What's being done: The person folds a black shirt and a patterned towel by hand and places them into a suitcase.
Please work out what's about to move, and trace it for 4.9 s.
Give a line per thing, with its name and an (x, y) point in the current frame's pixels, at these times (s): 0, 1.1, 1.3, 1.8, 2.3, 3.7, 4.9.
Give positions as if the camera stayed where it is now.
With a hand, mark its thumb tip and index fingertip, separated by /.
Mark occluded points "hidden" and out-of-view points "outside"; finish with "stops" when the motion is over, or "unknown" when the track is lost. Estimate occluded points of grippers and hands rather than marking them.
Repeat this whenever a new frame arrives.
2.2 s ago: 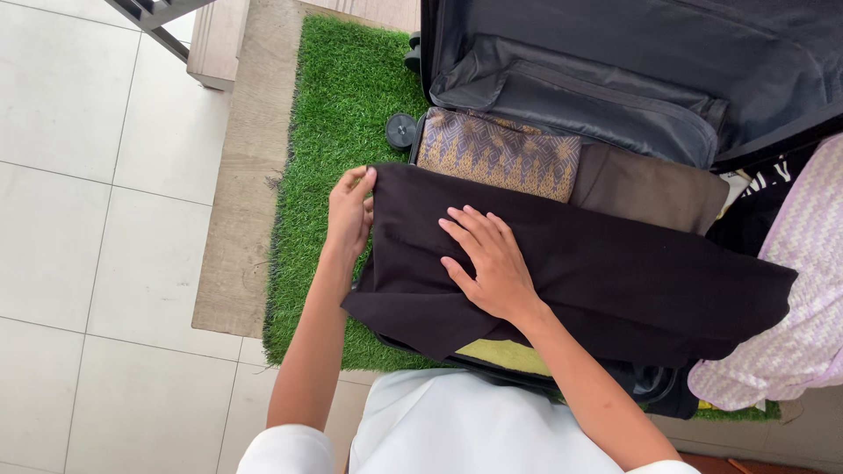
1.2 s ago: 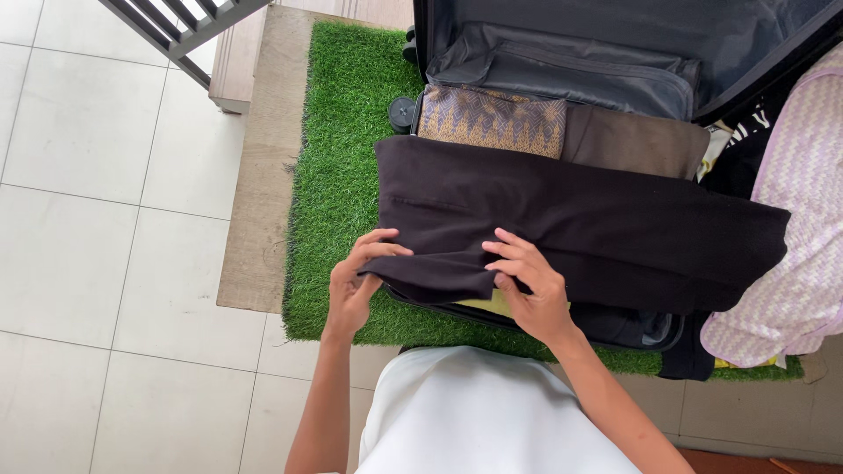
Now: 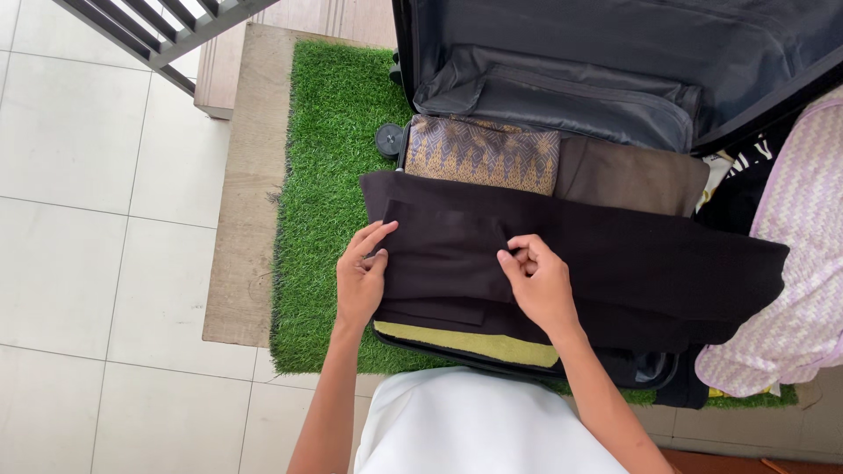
black shirt with small white printed quote: (560, 266) (562, 260) (565, 259) (579, 253) (575, 256) (549, 257) (481, 251)
left hand: (384, 252)/(393, 223) (594, 305)/(612, 286) (615, 288)/(623, 280) (634, 298)/(642, 279) (713, 288)/(713, 268) (578, 247)/(614, 229) (461, 220)/(453, 188)
right hand: (500, 254)/(506, 252) (607, 329)/(588, 307) (659, 319)/(604, 299) (749, 282)/(741, 261) (724, 296)/(716, 282) (649, 262)/(638, 223) (568, 220)/(575, 209)

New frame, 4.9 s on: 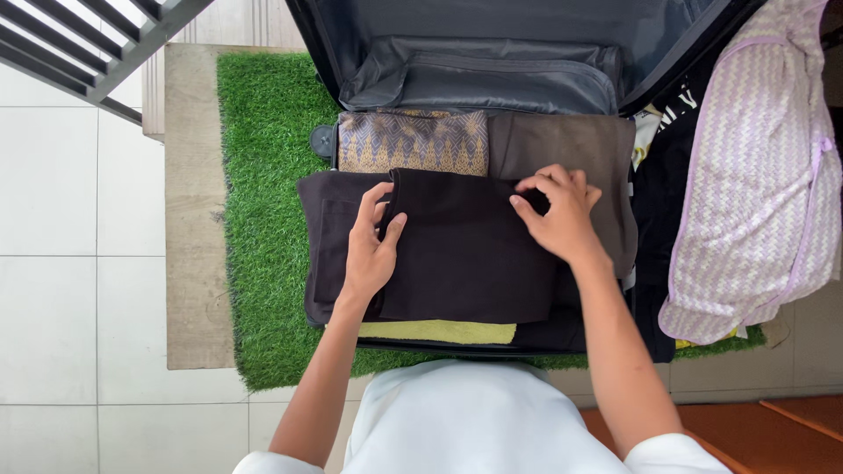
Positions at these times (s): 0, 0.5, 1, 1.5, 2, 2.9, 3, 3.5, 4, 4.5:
black shirt with small white printed quote: (432, 246) (433, 251) (433, 248) (428, 251) (432, 251) (496, 267) (518, 268) (456, 259) stops
left hand: (405, 218)/(392, 187) (407, 214)/(398, 212) (397, 184)/(386, 190) (452, 241)/(447, 207) (441, 238)/(428, 204) (508, 261)/(489, 220) (527, 268)/(510, 224) (512, 273)/(504, 230) (480, 309)/(482, 242) (465, 315)/(472, 242)
right hand: (516, 204)/(523, 192) (526, 199)/(532, 178) (534, 189)/(543, 169) (449, 265)/(454, 219) (536, 244)/(568, 210) (640, 265)/(626, 241) (659, 273)/(644, 247) (498, 261)/(514, 202) (487, 306)/(500, 254) (506, 341)/(515, 302)

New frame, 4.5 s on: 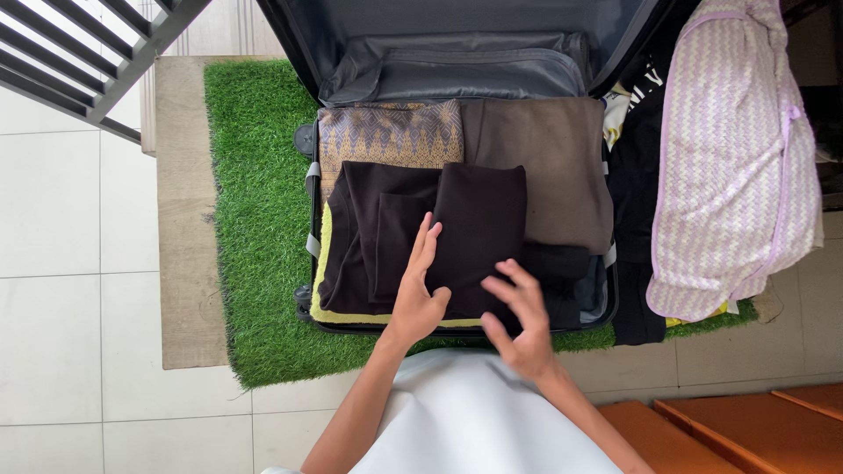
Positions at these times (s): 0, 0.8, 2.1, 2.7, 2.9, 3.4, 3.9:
black shirt with small white printed quote: (432, 240) (372, 239) (360, 259) (366, 256) (383, 251) (507, 291) (547, 299)
left hand: (440, 293)/(440, 221) (404, 314)/(371, 276) (320, 304)/(357, 298) (321, 303)/(333, 292) (360, 296)/(322, 288) (440, 289)/(423, 267) (468, 287)/(457, 267)
right hand: (481, 317)/(487, 278) (406, 269)/(402, 207) (341, 203)/(343, 169) (361, 188)/(379, 200) (408, 178)/(415, 190) (567, 252)/(559, 252) (598, 268)/(588, 270)

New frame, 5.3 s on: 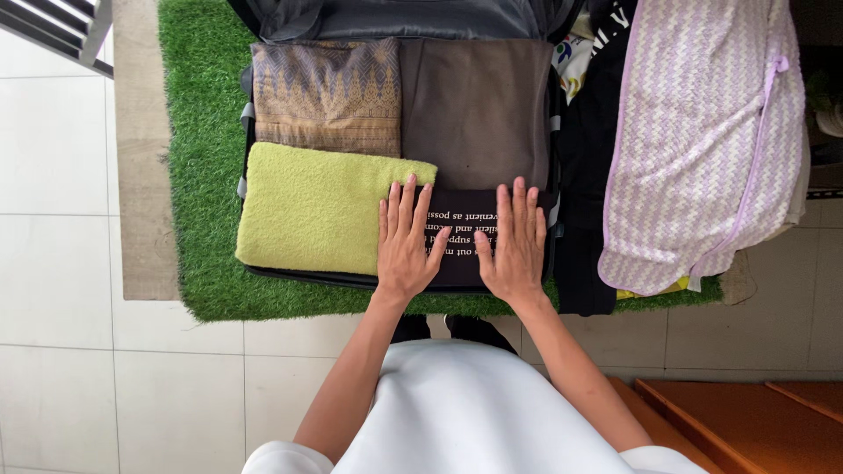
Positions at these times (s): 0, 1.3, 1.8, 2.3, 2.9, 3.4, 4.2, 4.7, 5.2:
black shirt with small white printed quote: (468, 237) (492, 232) (492, 232) (492, 232) (492, 232) (492, 232) hidden hidden hidden
lilac and white zigzag towel: (705, 138) (705, 138) (705, 138) (678, 119) (676, 145) (647, 216) (379, 209) (363, 186) (345, 191)
left hand: (445, 224)/(424, 181) (527, 296)/(536, 288) (636, 255)/(643, 217) (645, 195)/(628, 175) (593, 205)/(592, 199) (607, 322)/(593, 302) (200, 139)/(185, 108) (507, 180)/(511, 163) (525, 187)/(523, 169)
right hand: (479, 232)/(506, 187) (564, 282)/(579, 251) (705, 230)/(735, 208) (741, 184)/(751, 181) (667, 296)/(663, 290) (642, 199)/(621, 175) (584, 157)/(567, 135) outside outside

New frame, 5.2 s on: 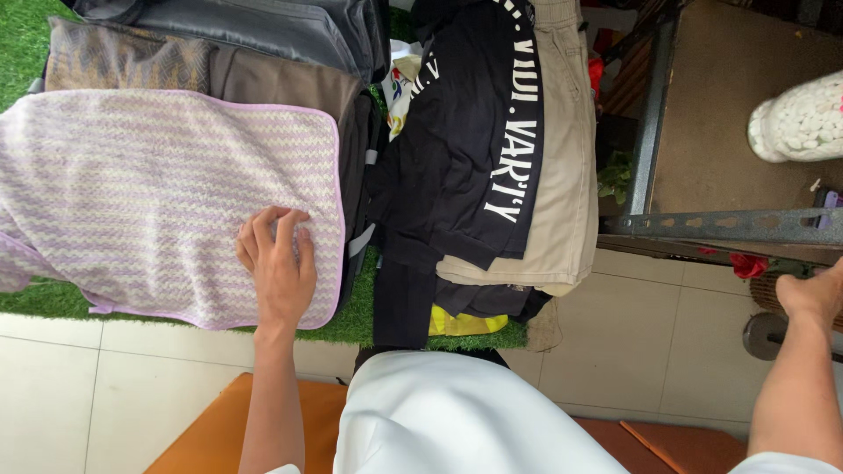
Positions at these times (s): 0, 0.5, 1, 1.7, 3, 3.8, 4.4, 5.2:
lilac and white zigzag towel: (165, 204) (165, 204) (165, 204) (205, 211) (221, 199) (210, 200) (196, 184) (183, 181)
left hand: (306, 234)/(306, 216) (305, 233)/(304, 218) (242, 217)/(237, 199) (59, 78)/(54, 60) outside (17, 231)/(16, 201) outside (98, 292)/(130, 293)
right hand: (787, 273)/(837, 252) (794, 264)/outside (486, 334)/(488, 341) (336, 138)/(350, 140) (105, 124)/(93, 73) (99, 158)/(90, 127) (103, 280)/(61, 255) (125, 346)/(139, 313)

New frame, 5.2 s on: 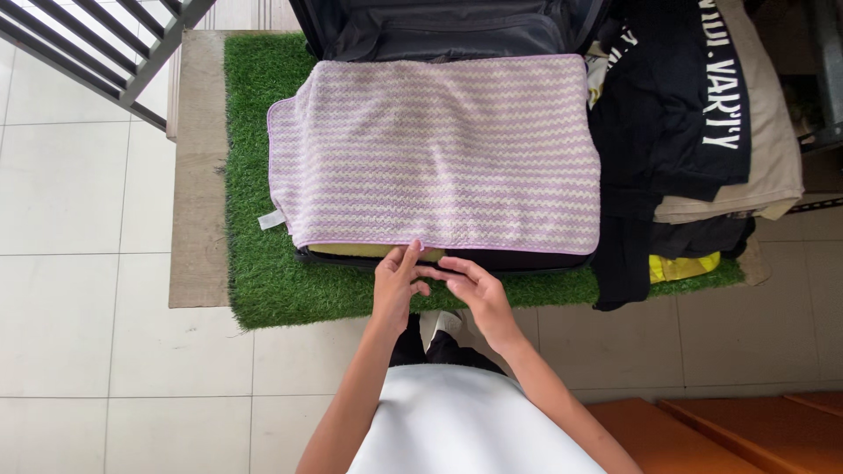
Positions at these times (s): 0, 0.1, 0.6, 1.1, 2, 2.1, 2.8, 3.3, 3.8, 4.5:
lilac and white zigzag towel: (437, 155) (438, 160) (442, 158) (479, 169) (462, 181) (461, 183) (457, 184) (456, 175) (458, 169) (448, 196)
left hand: (415, 241)/(424, 247) (417, 237)/(423, 247) (368, 226)/(383, 218) (269, 231)/(272, 211) (321, 156)/(317, 149) (326, 143)/(322, 136) (311, 112)/(305, 114) (380, 118)/(383, 113) (427, 133)/(416, 99) (527, 175)/(536, 140)
right hand: (451, 282)/(443, 259) (467, 270)/(447, 256) (604, 221)/(582, 203) (705, 234)/(691, 202) (551, 167)/(550, 151) (540, 150)/(537, 139) (563, 92)/(564, 92) (461, 130)/(461, 102) (472, 137)/(476, 103) (601, 159)/(612, 163)

